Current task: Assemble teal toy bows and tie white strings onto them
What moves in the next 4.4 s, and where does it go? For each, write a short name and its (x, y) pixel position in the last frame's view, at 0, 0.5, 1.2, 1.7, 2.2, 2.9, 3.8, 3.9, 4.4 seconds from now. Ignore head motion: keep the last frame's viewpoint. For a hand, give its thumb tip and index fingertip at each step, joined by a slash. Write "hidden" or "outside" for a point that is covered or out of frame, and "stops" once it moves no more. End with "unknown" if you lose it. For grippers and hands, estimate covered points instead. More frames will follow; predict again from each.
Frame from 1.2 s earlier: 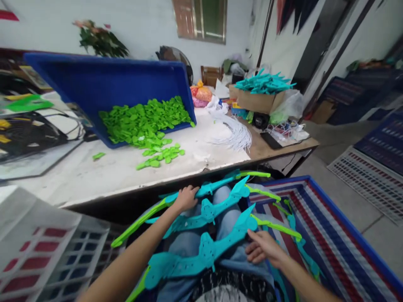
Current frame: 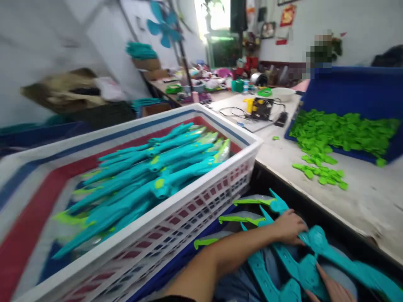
teal toy bow with green tips: (317, 240) (319, 233) (318, 234) (312, 228) (315, 228) (326, 237) stops
small green plastic cap: hidden hidden hidden hidden (336, 179) (374, 225) (337, 239) (334, 238) (333, 236)
left hand: (300, 242)/(303, 229) (302, 235)/(308, 223) (308, 266)/(305, 251) (314, 254)/(312, 243) (318, 247)/(323, 233) (320, 243)/(324, 225) (318, 241)/(324, 227) (318, 241)/(325, 228) (335, 240)/(325, 236)
right hand: (308, 283)/(307, 259) (346, 269)/(346, 258) (322, 247)/(323, 233) (325, 243)/(321, 232) (331, 181)/(332, 178) (376, 227)/(366, 222) (333, 246)/(329, 240) (329, 244)/(325, 239) (329, 240)/(328, 234)

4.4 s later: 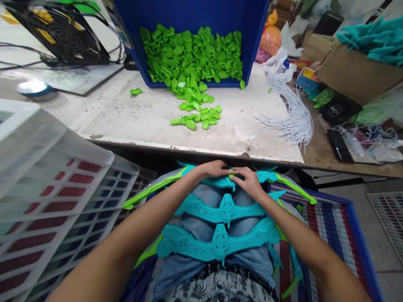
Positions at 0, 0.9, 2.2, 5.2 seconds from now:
small green plastic cap: (230, 174) (234, 182) (230, 180) hidden
left hand: (234, 175)/(229, 175) (243, 181)/(232, 177) (220, 200)/(223, 195) (236, 187)/(234, 170)
right hand: (231, 178)/(230, 173) (227, 186)/(230, 169) (209, 135)/(209, 130) (331, 205)/(325, 206)

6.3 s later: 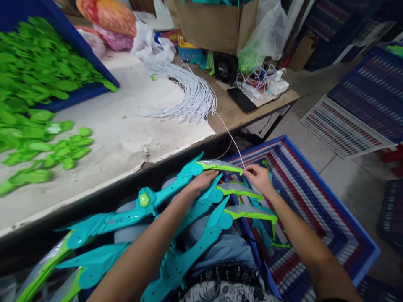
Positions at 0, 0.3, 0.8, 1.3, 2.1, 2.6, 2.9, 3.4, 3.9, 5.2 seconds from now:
teal toy bow with green tips: (145, 204) (146, 203) (146, 203) (147, 201) (170, 190) (157, 191) (161, 179) (172, 186) (173, 187) (90, 250)
small green plastic cap: (144, 200) (145, 198) (146, 198) (146, 194) (159, 189) hidden hidden hidden hidden hidden
white string: (231, 138) (234, 133) (231, 132) (229, 135) (186, 197) (175, 211) (120, 229) (141, 209) (143, 208) (132, 227)
left hand: (221, 171)/(224, 175) (223, 173)/(225, 170) (233, 173)/(236, 175) (231, 167)/(231, 173) outside (3, 276)/(69, 243) outside outside outside outside
right hand: (245, 171)/(244, 173) (245, 168)/(244, 170) (242, 169)/(240, 170) (240, 170)/(240, 164) (232, 160)/(233, 154) (136, 208)/(114, 201) (128, 209)/(122, 199) (134, 219)/(132, 210) (135, 220)/(134, 209) outside

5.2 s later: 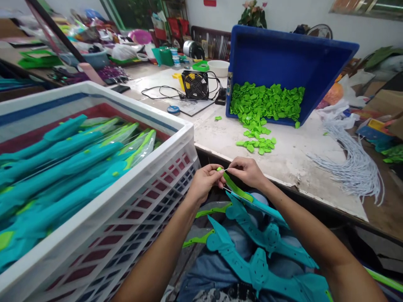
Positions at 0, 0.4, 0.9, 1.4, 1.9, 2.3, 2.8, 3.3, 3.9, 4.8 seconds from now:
teal toy bow with green tips: (286, 222) (298, 228) (299, 227) (300, 229) (300, 232) (299, 234) (297, 221) (290, 219) (300, 225) (275, 201)
white string: (293, 228) (310, 227) (317, 225) (317, 224) (320, 226) (320, 227) (319, 210) (319, 209) (286, 235) (279, 183)
left hand: (228, 171)/(223, 170) (231, 173)/(234, 173) (231, 159)/(229, 160) (236, 162)/(231, 163) (237, 167)/(237, 165) (241, 165)/(242, 166) (202, 191)/(202, 189) (262, 216)/(264, 216) (280, 222)/(286, 210) (275, 207)/(264, 200)
right hand: (228, 169)/(229, 172) (265, 134)/(265, 138) (233, 167)/(231, 169) (233, 163)/(227, 156) (237, 162)/(233, 166) (250, 159)/(246, 162) (286, 223)/(280, 220) (290, 222)/(294, 206) (302, 229)/(296, 217) (273, 151)/(271, 153)

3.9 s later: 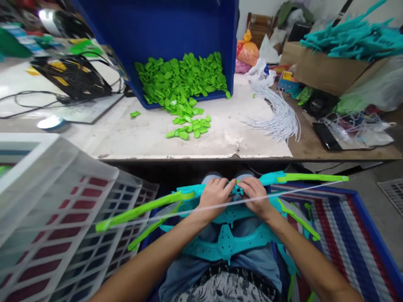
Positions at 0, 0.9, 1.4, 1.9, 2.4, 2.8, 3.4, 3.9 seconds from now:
teal toy bow with green tips: (237, 189) (219, 177) (227, 178) (227, 178) (229, 181) (226, 178) (226, 175) hidden
white string: (227, 204) (218, 159) (222, 158) (222, 158) (224, 158) (199, 150) (105, 117) hidden
small green plastic cap: hidden (202, 131) (243, 147) (244, 148) (230, 184) (230, 182) (231, 180) outside
left hand: (230, 193)/(233, 180) (224, 181)/(214, 180) (231, 182)/(221, 179) (228, 178)/(228, 179) (227, 177)/(228, 179) (230, 184)/(226, 182) (223, 178)/(233, 161) unknown
right hand: (244, 189)/(235, 183) (204, 130)/(205, 132) (240, 141)/(239, 140) (242, 156)/(238, 149) (231, 188)/(225, 183) unknown

